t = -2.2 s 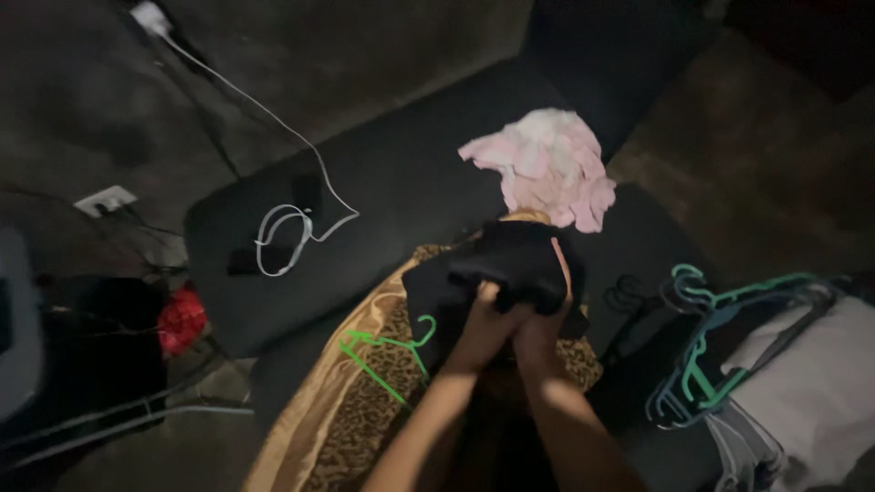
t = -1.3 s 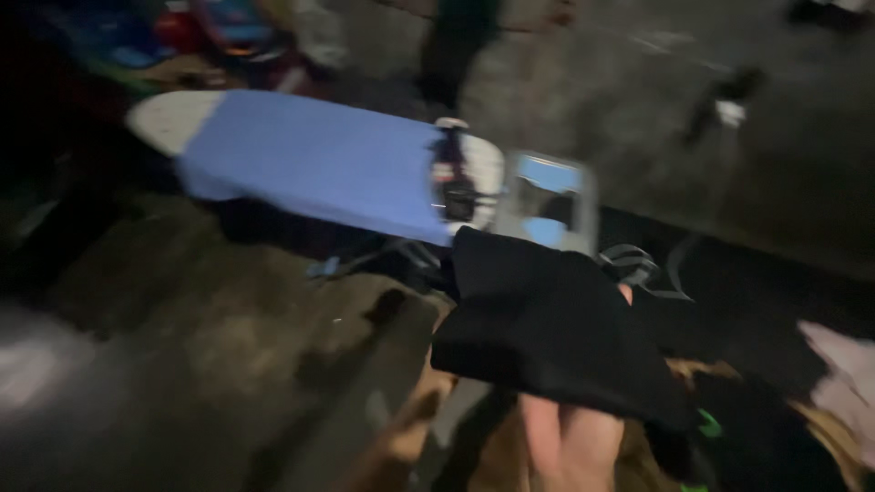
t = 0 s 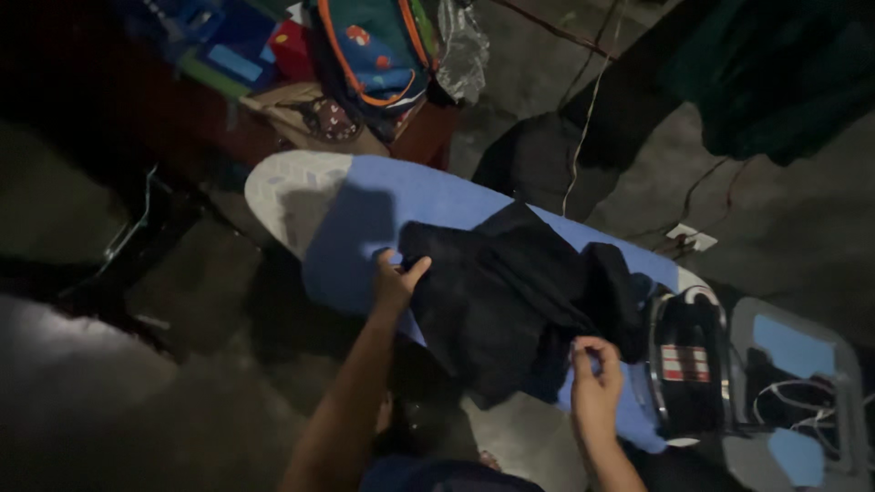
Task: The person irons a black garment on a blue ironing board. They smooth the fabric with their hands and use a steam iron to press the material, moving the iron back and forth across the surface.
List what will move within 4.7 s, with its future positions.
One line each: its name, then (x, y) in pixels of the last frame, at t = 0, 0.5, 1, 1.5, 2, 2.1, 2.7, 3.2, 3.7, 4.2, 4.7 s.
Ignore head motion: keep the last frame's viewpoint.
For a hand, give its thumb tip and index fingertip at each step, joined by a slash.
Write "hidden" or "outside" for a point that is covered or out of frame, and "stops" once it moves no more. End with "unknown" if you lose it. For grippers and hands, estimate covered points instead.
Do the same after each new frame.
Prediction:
black garment (trousers): (509, 301) (497, 257) (505, 197) (499, 264) (434, 235) (435, 232) (442, 246) (435, 241) (422, 242) (458, 243) (464, 247)
black and chrome iron: (686, 362) (686, 362) (686, 362) (686, 362) (686, 362) (686, 362) (686, 362) (703, 348) (706, 345) (722, 343) (722, 343)
left hand: (428, 261)/(406, 253) (460, 143)/(469, 132) (373, 211)/(388, 192) (418, 259)/(394, 235) (347, 215)/(326, 184) (375, 225)/(364, 197) (539, 315)/(544, 273) (593, 266)/(601, 256) (591, 245)/(592, 239) (638, 273)/(642, 260) (545, 294)/(574, 316)
right hand: (576, 342)/(582, 335) (631, 304)/(639, 287) (645, 349)/(636, 343) (548, 369)/(555, 368) (446, 319)/(449, 297) (440, 313)/(442, 295) (581, 318)/(586, 298) (690, 328)/(714, 306) (714, 324)/(746, 309) (665, 284)/(621, 278) (675, 272)/(661, 247)

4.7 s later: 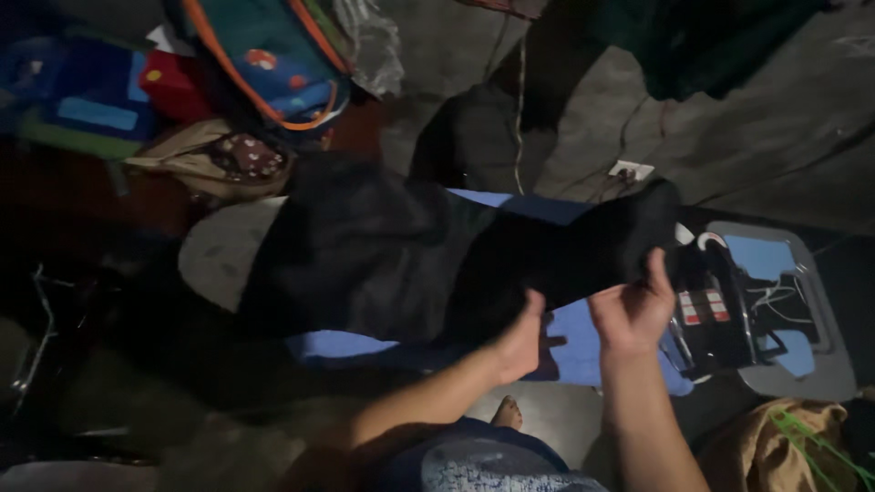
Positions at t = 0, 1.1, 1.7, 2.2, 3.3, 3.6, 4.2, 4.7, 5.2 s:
black garment (trousers): (437, 260) (439, 259) (426, 269) (424, 263) (413, 269) (418, 268) (428, 264) (421, 265) (419, 268)
black and chrome iron: (706, 306) (706, 306) (706, 306) (706, 306) (706, 306) (706, 306) (785, 302) (723, 305) (687, 277)
left hand: (530, 290)/(561, 303) (459, 290)/(466, 301) (548, 354)/(547, 322) (521, 273)/(552, 257) (604, 333)/(605, 321) (613, 345)/(619, 311) (667, 287)/(650, 275) (608, 237)/(602, 218) (655, 234)/(650, 219)
right hand: (661, 252)/(641, 226) (596, 287)/(580, 282) (626, 314)/(605, 303) (635, 289)/(617, 272) (629, 329)/(612, 318) (674, 331)/(701, 302) (789, 295)/(785, 296) (729, 303)/(723, 303) (687, 260)/(687, 262)

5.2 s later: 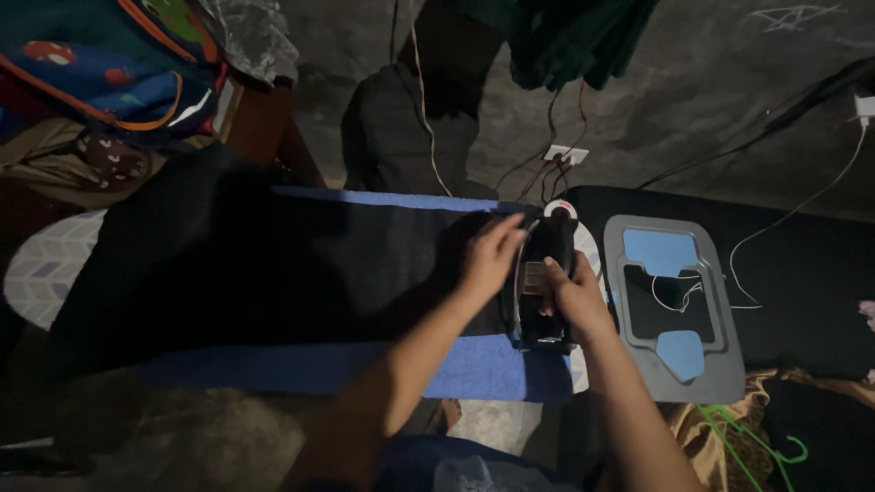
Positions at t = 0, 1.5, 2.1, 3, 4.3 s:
black and chrome iron: (541, 280) (560, 261) (564, 268) (552, 291) (568, 260)
left hand: (520, 233)/(517, 216) (494, 277)/(491, 249) (494, 278)/(489, 247) (461, 277)/(452, 247) (467, 261)/(454, 228)
right hand: (547, 261)/(551, 262) (560, 241)/(568, 243) (567, 254)/(575, 254) (550, 285)/(554, 281) (563, 245)/(568, 238)

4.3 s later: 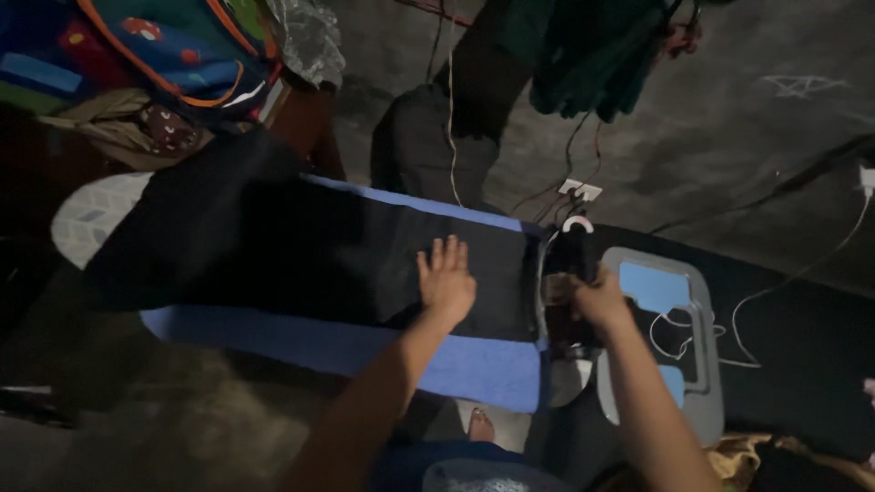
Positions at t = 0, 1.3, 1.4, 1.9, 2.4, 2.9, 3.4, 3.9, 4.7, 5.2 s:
black and chrome iron: (567, 290) (474, 247) (466, 246) (442, 285) (439, 291) (453, 303) (470, 250) (526, 293) (519, 291) (521, 282)
left hand: (469, 277)/(462, 243) (412, 262)/(399, 236) (398, 262)/(385, 236) (329, 258)/(318, 237) (309, 255)/(298, 234) (360, 238)/(351, 217) (421, 256)/(417, 233) (475, 268)/(471, 246) (552, 272)/(550, 238) (480, 257)/(472, 233)
right hand: (565, 275)/(570, 269) (466, 235)/(471, 239) (456, 237)/(462, 240) (442, 295)/(433, 282) (436, 303)/(425, 289) (431, 294)/(439, 288) (460, 232)/(468, 230) (514, 274)/(519, 277) (574, 275)/(579, 252) (551, 233)/(554, 221)

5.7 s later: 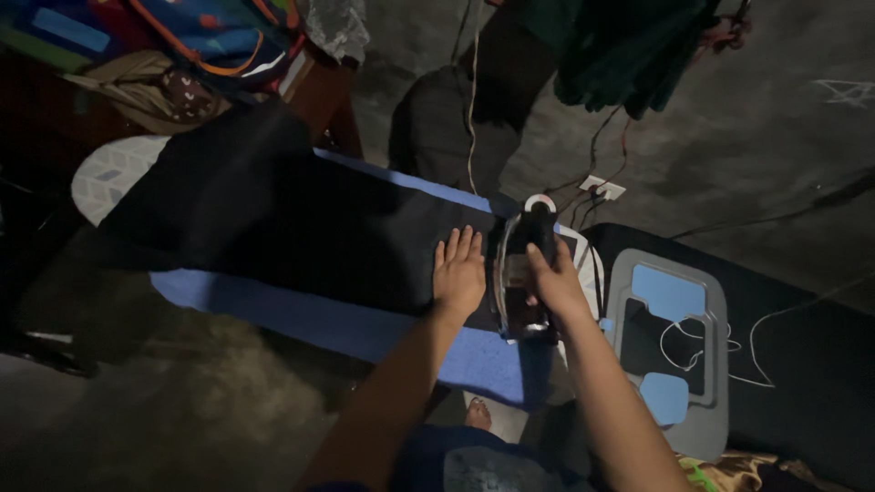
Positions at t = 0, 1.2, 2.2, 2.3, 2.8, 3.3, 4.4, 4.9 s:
black and chrome iron: (528, 273) (485, 226) (402, 258) (401, 259) (392, 277) (445, 271) (476, 277) (363, 276)
left hand: (480, 260)/(476, 235) (422, 253)/(409, 226) (328, 270)/(315, 240) (324, 271)/(312, 239) (298, 275)/(278, 252) (292, 276)/(279, 252) (343, 239)/(328, 217) (277, 257)/(261, 238)
right hand: (531, 251)/(541, 240) (479, 200)/(494, 196) (398, 263)/(399, 219) (403, 267)/(402, 223) (398, 286)/(374, 245) (462, 276)/(426, 238) (500, 281)/(466, 244) (376, 280)/(344, 244)

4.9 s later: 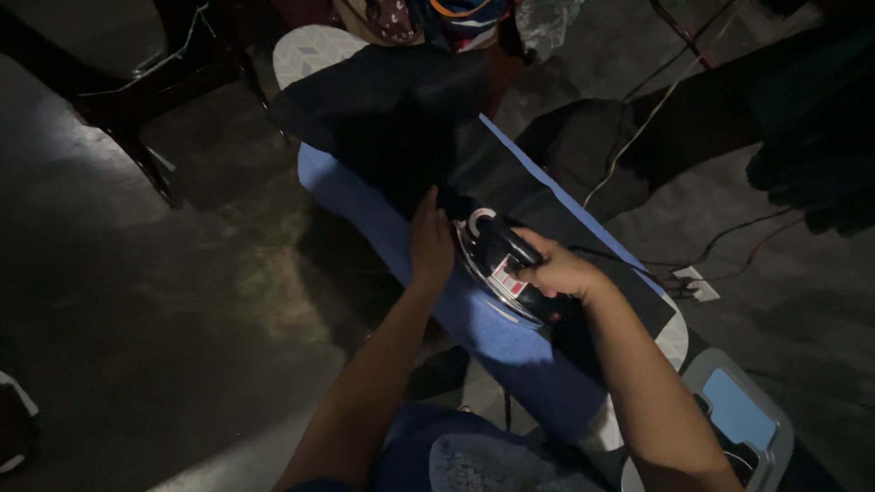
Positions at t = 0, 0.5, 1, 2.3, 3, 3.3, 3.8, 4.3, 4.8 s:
black and chrome iron: (506, 269) (615, 325) (556, 250) (624, 362) (646, 371) (655, 345) (593, 279) (564, 262) (563, 277)
left hand: (441, 212)/(435, 188) (519, 233)/(513, 207) (517, 246)/(508, 219) (576, 293)/(579, 265) (580, 304)/(584, 274) (561, 291)/(563, 260) (505, 260)/(502, 228) (489, 257)/(486, 226) (587, 278)/(587, 242)
right hand: (522, 281)/(505, 233) (632, 339)/(622, 296) (564, 250)/(567, 215) (645, 342)/(657, 347) (673, 352)/(677, 357) (680, 321)/(679, 325) (602, 257)/(612, 254) (565, 247)/(573, 234) (614, 277)/(617, 269)

